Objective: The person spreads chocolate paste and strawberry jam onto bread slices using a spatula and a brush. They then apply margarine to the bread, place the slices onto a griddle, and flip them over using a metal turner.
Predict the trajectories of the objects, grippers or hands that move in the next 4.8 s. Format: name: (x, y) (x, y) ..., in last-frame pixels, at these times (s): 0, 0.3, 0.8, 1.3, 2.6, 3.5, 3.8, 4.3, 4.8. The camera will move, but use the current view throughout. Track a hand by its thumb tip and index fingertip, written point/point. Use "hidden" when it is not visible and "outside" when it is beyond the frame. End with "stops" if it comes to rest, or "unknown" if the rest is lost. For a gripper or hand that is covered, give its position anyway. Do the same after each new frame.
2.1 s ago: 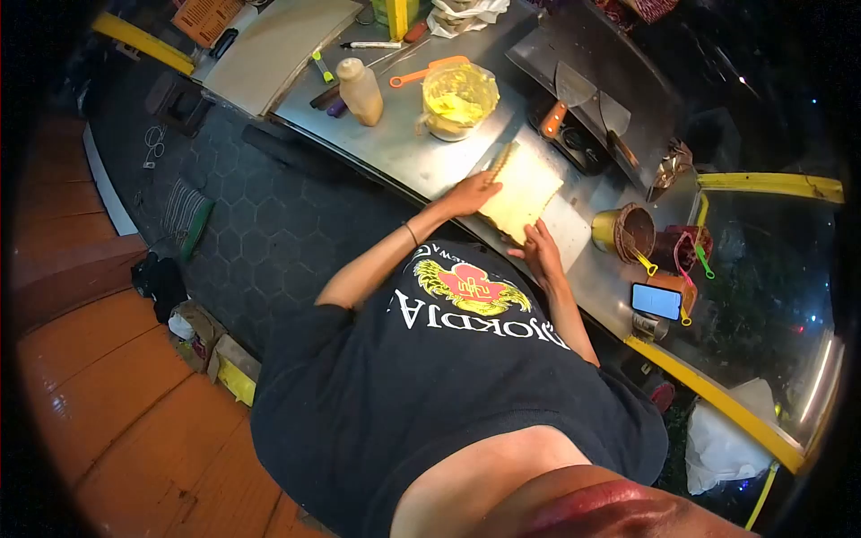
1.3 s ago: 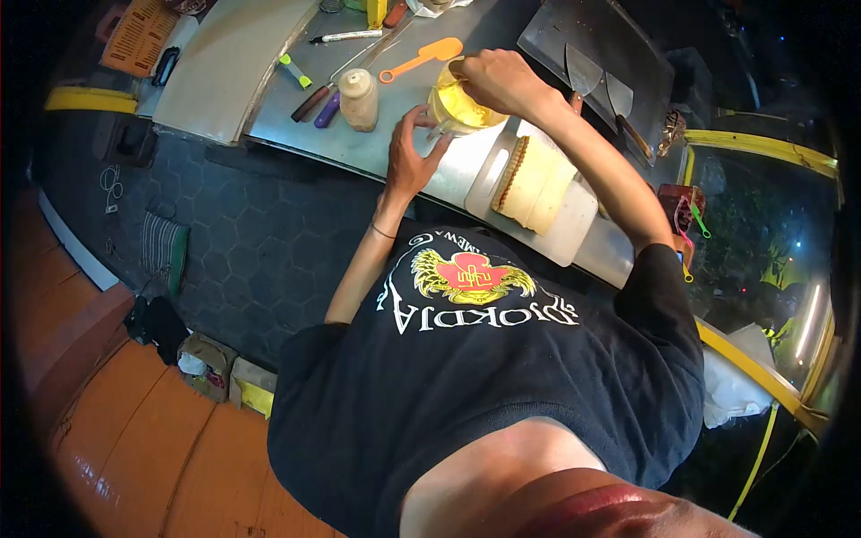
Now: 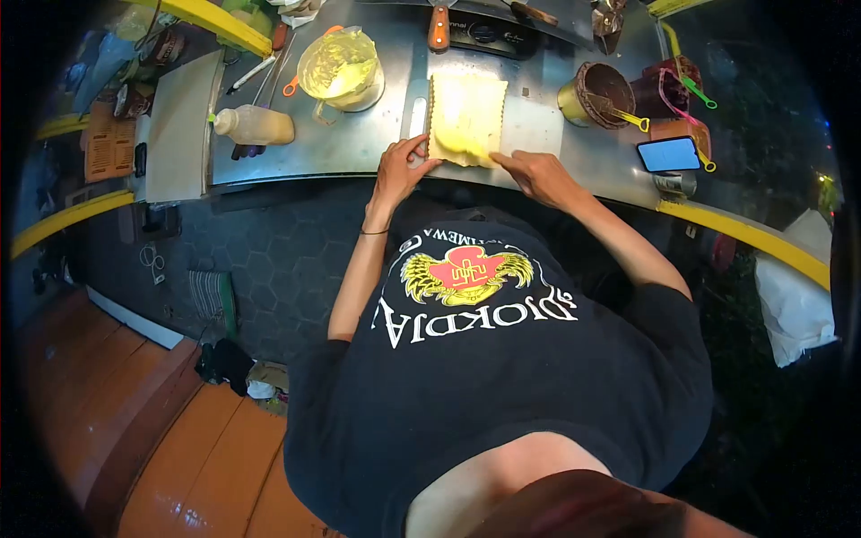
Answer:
white bread loaf: (467, 118) (470, 122) (472, 122) (472, 123) (471, 121) (459, 128) (468, 117) (463, 121) outside
yellow plastic spatula: (474, 149) (465, 87) (463, 136) (464, 92) (480, 166) (421, 72) (361, 73) stops
left hand: (438, 160)/(427, 135) (434, 160)/(426, 135) (431, 160)/(426, 136) (432, 161)/(427, 136) (459, 164)/(420, 114) (428, 104)/(401, 102) (440, 89)/(441, 72) (423, 84)/(468, 92) outside
right hand: (515, 168)/(496, 154) (501, 106)/(495, 98) (507, 147)/(494, 136) (513, 111)/(503, 98) (540, 176)/(526, 167) (450, 93)/(442, 80) (503, 87)/(507, 69) (529, 115)/(506, 121) (551, 14)/(559, 13)

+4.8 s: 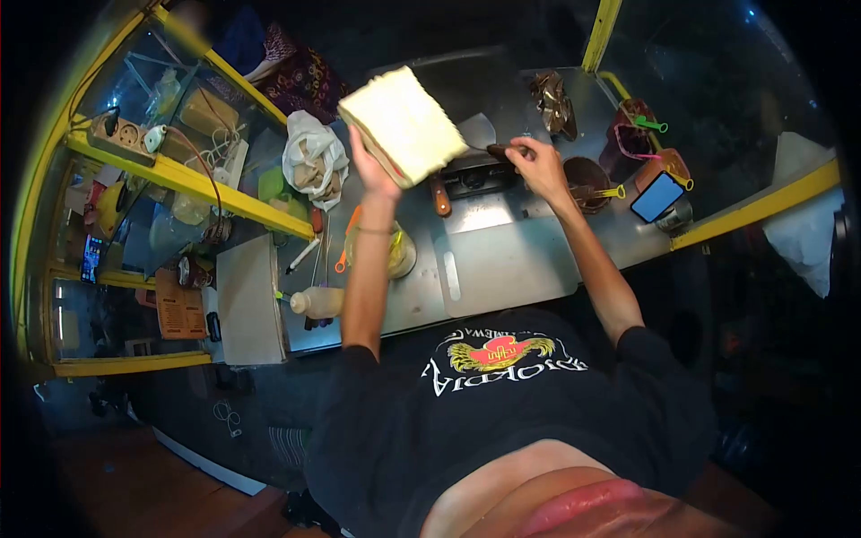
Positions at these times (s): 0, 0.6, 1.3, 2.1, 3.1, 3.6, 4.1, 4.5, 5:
white bread loaf: (402, 125) (444, 88) stops
yellow plastic spatula: (397, 245) (390, 244) (382, 244) (396, 238) (476, 95) (481, 85) (482, 87) (478, 86) (431, 122)
metal turner with orange-brown wooden handle: (440, 192) (440, 192) (440, 192) (440, 192) (440, 192) (394, 127) (403, 119) (404, 119) (411, 125)
metal turner with dark handle: (490, 144) (516, 152) (505, 141) stops
left hand: (351, 123)/(384, 101) (462, 100)/(458, 86) (378, 287)/(348, 284) (393, 278)/(365, 271) (424, 197)/(448, 199) (399, 138)/(398, 160) (407, 135)/(396, 152) (406, 136)/(396, 151) (419, 134)/(404, 151)
right hand: (509, 149)/(516, 142) (541, 161)/(544, 149) (361, 251)/(358, 243) (367, 244)/(377, 250) (489, 96)/(483, 98) (497, 85)/(496, 87) (493, 87)/(488, 88) (483, 89)/(478, 97) (446, 127)/(445, 130)

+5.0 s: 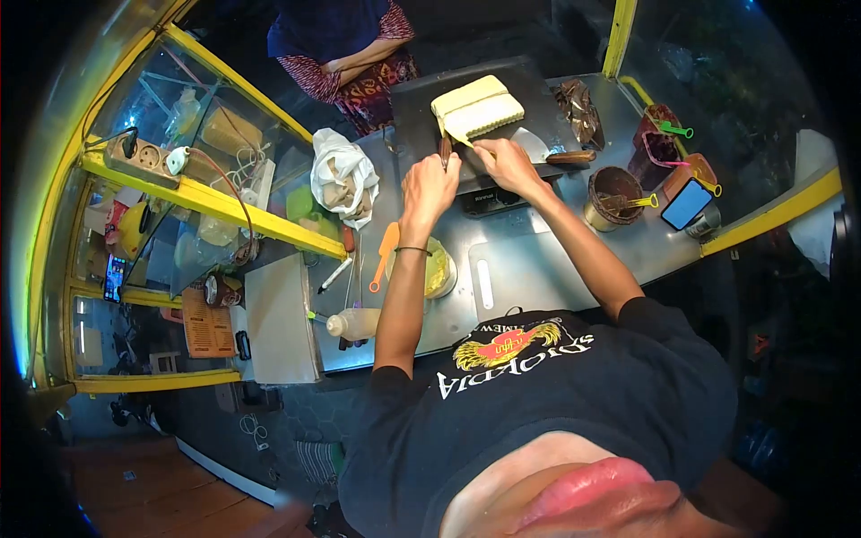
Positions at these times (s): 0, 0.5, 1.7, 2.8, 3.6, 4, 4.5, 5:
yellow plastic spatula: (461, 137) (482, 113) (510, 104) (528, 105) (463, 137) (462, 137) (483, 124) (458, 129)
metal turner with orange-brown wooden handle: (445, 143) (434, 143) (434, 141) (431, 148) (432, 154) (434, 170) (444, 184) (452, 182)
left hand: (455, 152)/(439, 169) (433, 153)/(432, 179) (433, 153)/(432, 177) (430, 165)/(427, 186) (433, 174)/(433, 192) (429, 189)/(440, 211) (443, 203)/(465, 215) (452, 203)/(472, 213)
right hand: (480, 144)/(479, 146) (494, 114)/(493, 115) (519, 111)/(519, 111) (542, 110)/(543, 113) (484, 138)/(483, 139) (488, 137)/(483, 131) (493, 109)/(503, 120) (482, 129)/(479, 124)

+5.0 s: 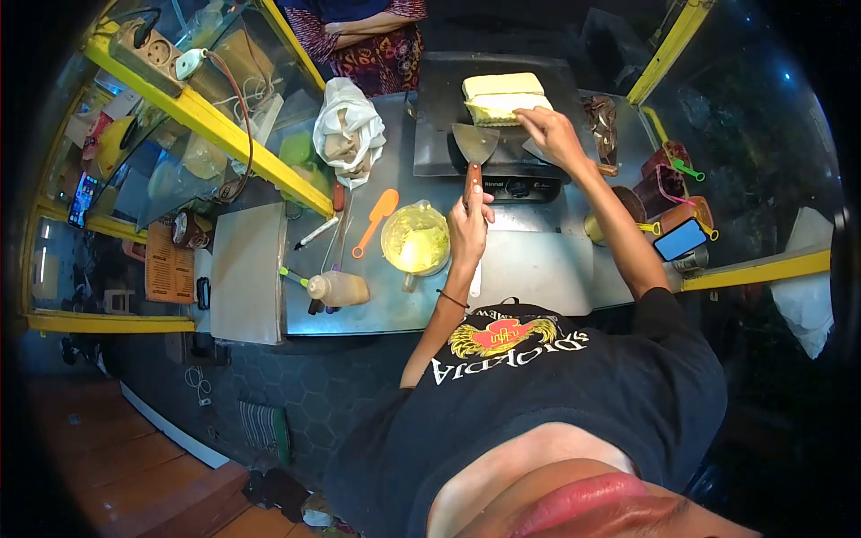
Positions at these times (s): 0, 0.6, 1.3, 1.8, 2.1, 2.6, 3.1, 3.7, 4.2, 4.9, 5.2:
yellow plastic spatula: (495, 110) (524, 97) (568, 77) (480, 118) (438, 172) (412, 245) (419, 230) (544, 87) (547, 81) (538, 78) (541, 79)
metal turner with orange-brown wooden handle: (475, 161) (478, 150) (507, 159) (498, 165) (497, 166) (497, 166) (497, 166) (497, 166) (444, 127) (448, 111) (454, 109)
left hand: (474, 181)/(489, 197) (485, 174)/(493, 189) (507, 187)/(514, 201) (499, 188)/(511, 199) (491, 243)/(502, 245) (424, 276)/(387, 267) (435, 271)/(400, 262) (485, 199)/(498, 203) (449, 144)/(445, 167) (453, 122)/(444, 142) (455, 122)/(449, 143)
right hand: (520, 117)/(517, 112) (536, 104)/(534, 102) (581, 74)/(580, 85) (518, 107)/(518, 113) (472, 153)/(471, 146) (413, 221)/(413, 217) (412, 229)/(424, 234) (563, 91)/(559, 91) (559, 91)/(558, 93) (549, 85)/(548, 86) (553, 87)/(550, 83)

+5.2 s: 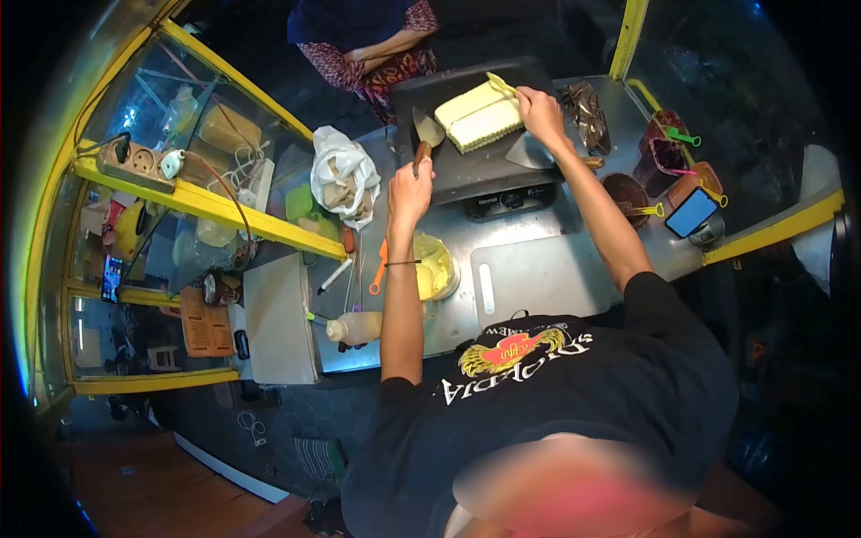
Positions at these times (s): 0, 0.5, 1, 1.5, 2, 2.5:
yellow plastic spatula: (504, 86) (460, 120) (461, 112) (472, 93) (460, 97) (457, 104)
metal turner with orange-brown wooden handle: (426, 140) (435, 139) (433, 142) (433, 144) (433, 135) (453, 167)
left hand: (426, 154)/(429, 174) (437, 155)/(437, 175) (437, 156)/(438, 176) (440, 155)/(442, 174) (441, 146)/(445, 167) (461, 183)/(469, 202)
right hand: (518, 91)/(516, 87) (486, 117)/(482, 115) (482, 110)/(478, 105) (489, 93)/(486, 90) (480, 93)/(474, 90) (478, 96)/(467, 93)

